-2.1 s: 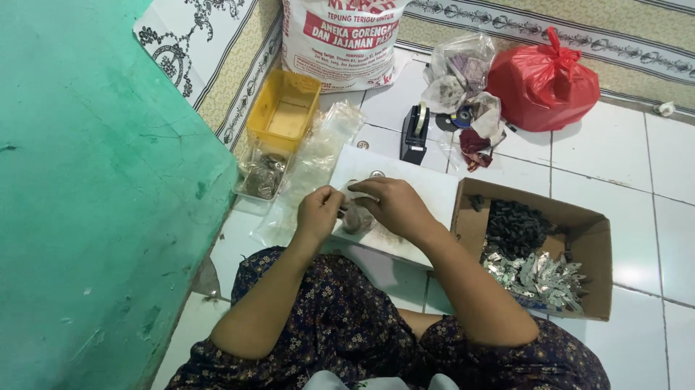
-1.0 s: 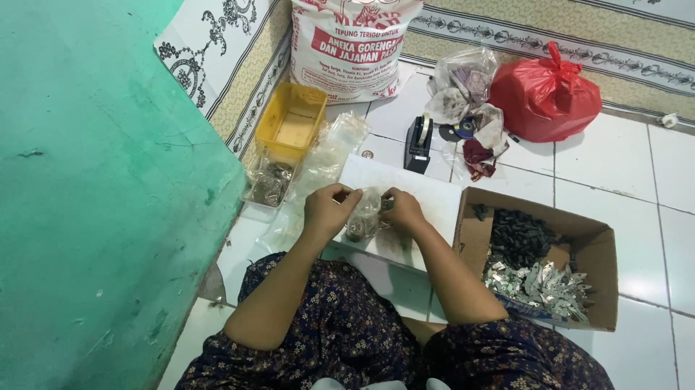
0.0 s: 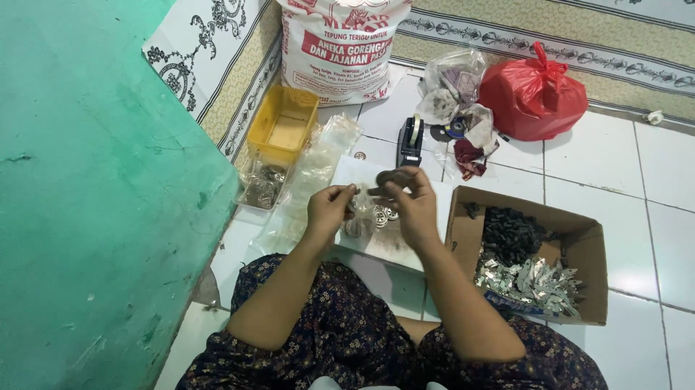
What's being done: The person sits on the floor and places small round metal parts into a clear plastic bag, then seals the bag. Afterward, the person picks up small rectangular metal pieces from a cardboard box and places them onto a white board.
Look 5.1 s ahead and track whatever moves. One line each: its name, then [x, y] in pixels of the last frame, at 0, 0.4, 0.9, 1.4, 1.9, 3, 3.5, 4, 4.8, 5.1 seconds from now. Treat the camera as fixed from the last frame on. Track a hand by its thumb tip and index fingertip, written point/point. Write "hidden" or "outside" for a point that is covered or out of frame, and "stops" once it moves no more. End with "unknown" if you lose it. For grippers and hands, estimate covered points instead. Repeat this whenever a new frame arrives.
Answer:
clear plastic bag of round metal parts: [359, 213] [358, 222] [354, 215] [369, 218] [389, 223] [379, 230] [377, 234] [374, 236] [343, 205] [373, 198]
handful of round metal parts: [393, 179] [366, 203] hidden hidden hidden hidden hidden hidden hidden hidden
handful of round metal parts: [384, 216] [384, 216] [384, 216] [386, 209] [417, 203] [395, 204] [389, 210] hidden hidden hidden
handful of round metal parts: hidden hidden [362, 200] [362, 200] [362, 200] [362, 200] [362, 200] [362, 200] [361, 218] [379, 222]
left hand: [353, 189]/[357, 193] [359, 201]/[360, 194] [336, 199]/[337, 196] [358, 206]/[361, 205] [372, 206]/[373, 205] [383, 199]/[380, 196] [388, 207]/[378, 191] [371, 242]/[378, 227] [337, 187]/[338, 183] [374, 182]/[374, 177]
right hand: [387, 184]/[396, 171] [369, 208]/[364, 202] [391, 205]/[385, 194] [384, 227]/[379, 207] [406, 202]/[413, 197] [387, 212]/[386, 192] [394, 214]/[387, 198] [393, 179]/[389, 168] [363, 223]/[358, 211] [377, 228]/[376, 211]

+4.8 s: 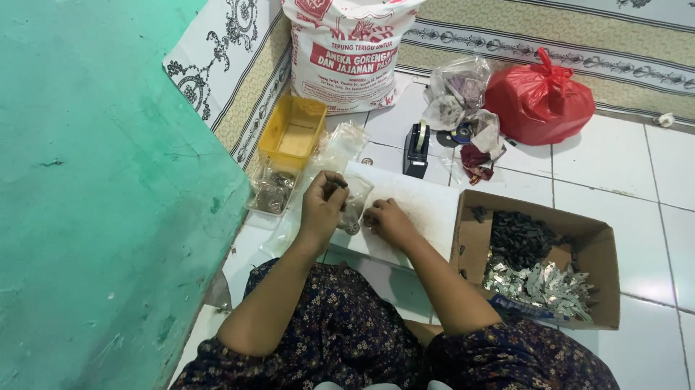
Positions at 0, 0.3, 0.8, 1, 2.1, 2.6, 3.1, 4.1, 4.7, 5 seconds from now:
clear plastic bag of round metal parts: [352, 208] [380, 200] [381, 213] [382, 213] [381, 222] [382, 221] [384, 198] [397, 221] [396, 218] [401, 225]
handful of round metal parts: [369, 221] [387, 225] [429, 198] [427, 176] [384, 199] [387, 200] hidden hidden hidden hidden
small round metal part: hidden hidden hidden hidden [355, 229] [355, 229] [351, 225] [391, 192] hidden hidden
left hand: [346, 190]/[347, 187] [381, 185]/[381, 180] [372, 201]/[368, 182] [377, 200]/[372, 184] [359, 193]/[356, 183] [366, 197]/[365, 188] [364, 186]/[363, 175] [381, 200]/[380, 188] [385, 197]/[387, 197] [388, 207]/[389, 200]
right hand: [371, 227]/[367, 216] [386, 232]/[384, 215] [415, 209]/[426, 189] [414, 178]/[434, 158] [379, 205]/[369, 195] [400, 200]/[384, 189] [359, 249]/[356, 248] [403, 189]/[394, 185] [413, 213]/[413, 207] [413, 220]/[414, 179]

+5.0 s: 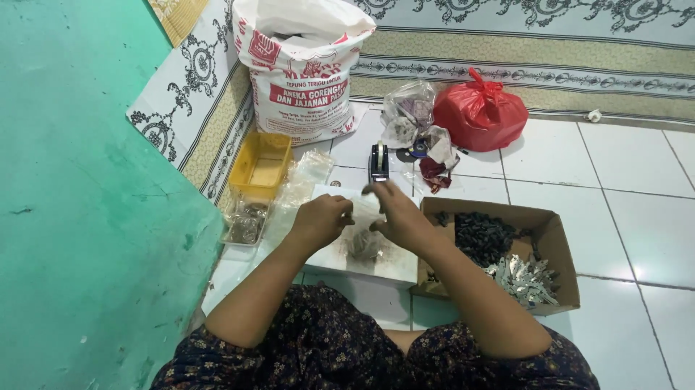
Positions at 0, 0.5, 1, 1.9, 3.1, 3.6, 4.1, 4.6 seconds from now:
left hand: [349, 222]/[350, 216] [380, 269]/[363, 212] [374, 264]/[365, 230] [364, 196]/[362, 194] [350, 210]/[358, 207] [358, 209]/[354, 193] [349, 217]/[356, 215] [365, 236]/[365, 220]
right hand: [371, 230]/[366, 192] [374, 231]/[374, 222] [379, 208]/[377, 200] [372, 184]/[377, 180] [386, 196]/[381, 190] [372, 208]/[375, 200] [384, 218]/[381, 211] [376, 226]/[379, 227]

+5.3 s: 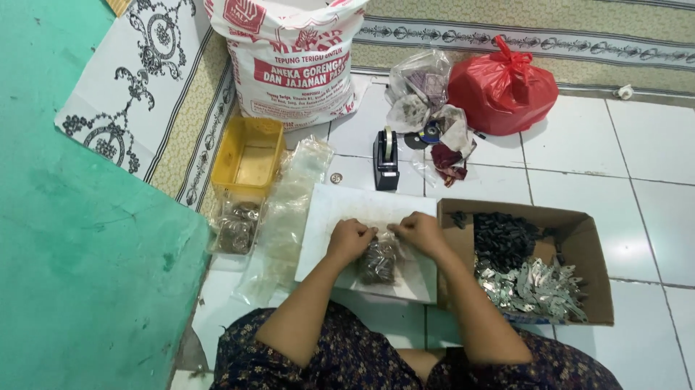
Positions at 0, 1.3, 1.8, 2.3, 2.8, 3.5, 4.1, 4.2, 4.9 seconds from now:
strip of clear tape: hidden [390, 174] [395, 175] [377, 233] [378, 238] [379, 235] hidden hidden hidden
left hand: [374, 228]/[369, 243] [380, 237]/[370, 234] [379, 237]/[371, 234] [374, 236]/[372, 237] [375, 236]/[373, 236] [376, 238]/[372, 233] [386, 253]/[381, 243] [383, 256]/[380, 232] [353, 228]/[358, 216]
right hand: [392, 233]/[398, 238] [389, 182]/[401, 181] [404, 180]/[411, 179] [380, 231]/[381, 234] [380, 243]/[386, 240] [377, 238]/[400, 226] [369, 275]/[389, 263] [373, 275]/[391, 261] [410, 249]/[415, 242]

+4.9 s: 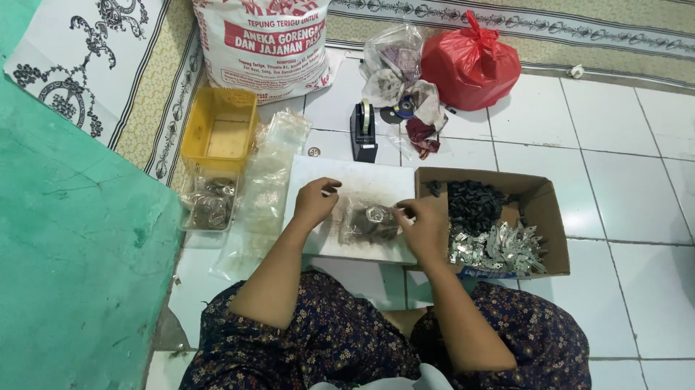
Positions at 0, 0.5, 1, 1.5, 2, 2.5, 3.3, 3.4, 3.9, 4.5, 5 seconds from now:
clear plastic bag of round metal parts: [369, 223] [375, 217] [379, 210] [379, 208] [374, 205] [294, 189] [202, 190] [199, 186] [203, 184] [214, 189] [220, 197]
left hand: [336, 196]/[341, 184] [347, 193]/[335, 177] [378, 219]/[365, 205] [372, 219]/[352, 209] [375, 217]/[363, 196] [281, 191]/[265, 179] [181, 191]/[157, 185] [177, 194]/[162, 179] [208, 202]/[202, 181] [222, 198]/[209, 175] [364, 187]/[360, 160]
right hand: [393, 212]/[398, 206] [398, 205]/[409, 198] [377, 220]/[388, 212] [373, 226]/[395, 200] [375, 215]/[391, 198] [309, 191]/[309, 188] [225, 182]/[231, 173] [228, 184]/[228, 173] [220, 203]/[204, 186] [236, 202]/[222, 185] [414, 195]/[412, 176]

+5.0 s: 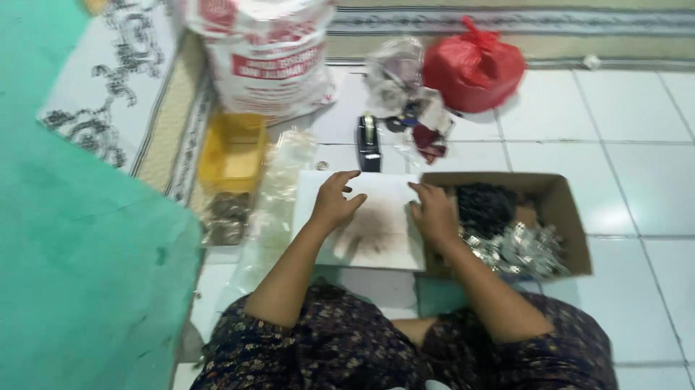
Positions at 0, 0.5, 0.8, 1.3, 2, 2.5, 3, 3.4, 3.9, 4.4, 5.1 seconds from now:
bunch of small rectangular metal pieces: hidden [500, 253] [480, 252] [475, 245] [472, 245] [475, 246] [475, 246] [478, 245] [437, 222] [350, 222] [366, 223]
left hand: [362, 197]/[358, 172] [489, 260]/[492, 242] [465, 255]/[472, 249] [460, 251]/[463, 252] [470, 246]/[464, 241] [475, 247]/[466, 239] [479, 245]/[472, 241] [477, 248]/[471, 240] [433, 225]/[430, 216] [344, 226]/[345, 219] [373, 226]/[376, 215]
right hand: [413, 204]/[411, 185] [514, 252]/[515, 237] [490, 256]/[490, 245] [482, 260]/[479, 245] [479, 251]/[479, 245] [477, 252]/[479, 244] [479, 252]/[481, 245] [483, 251]/[484, 245] [439, 224]/[439, 221] [355, 222]/[357, 216] [447, 223]/[448, 213]

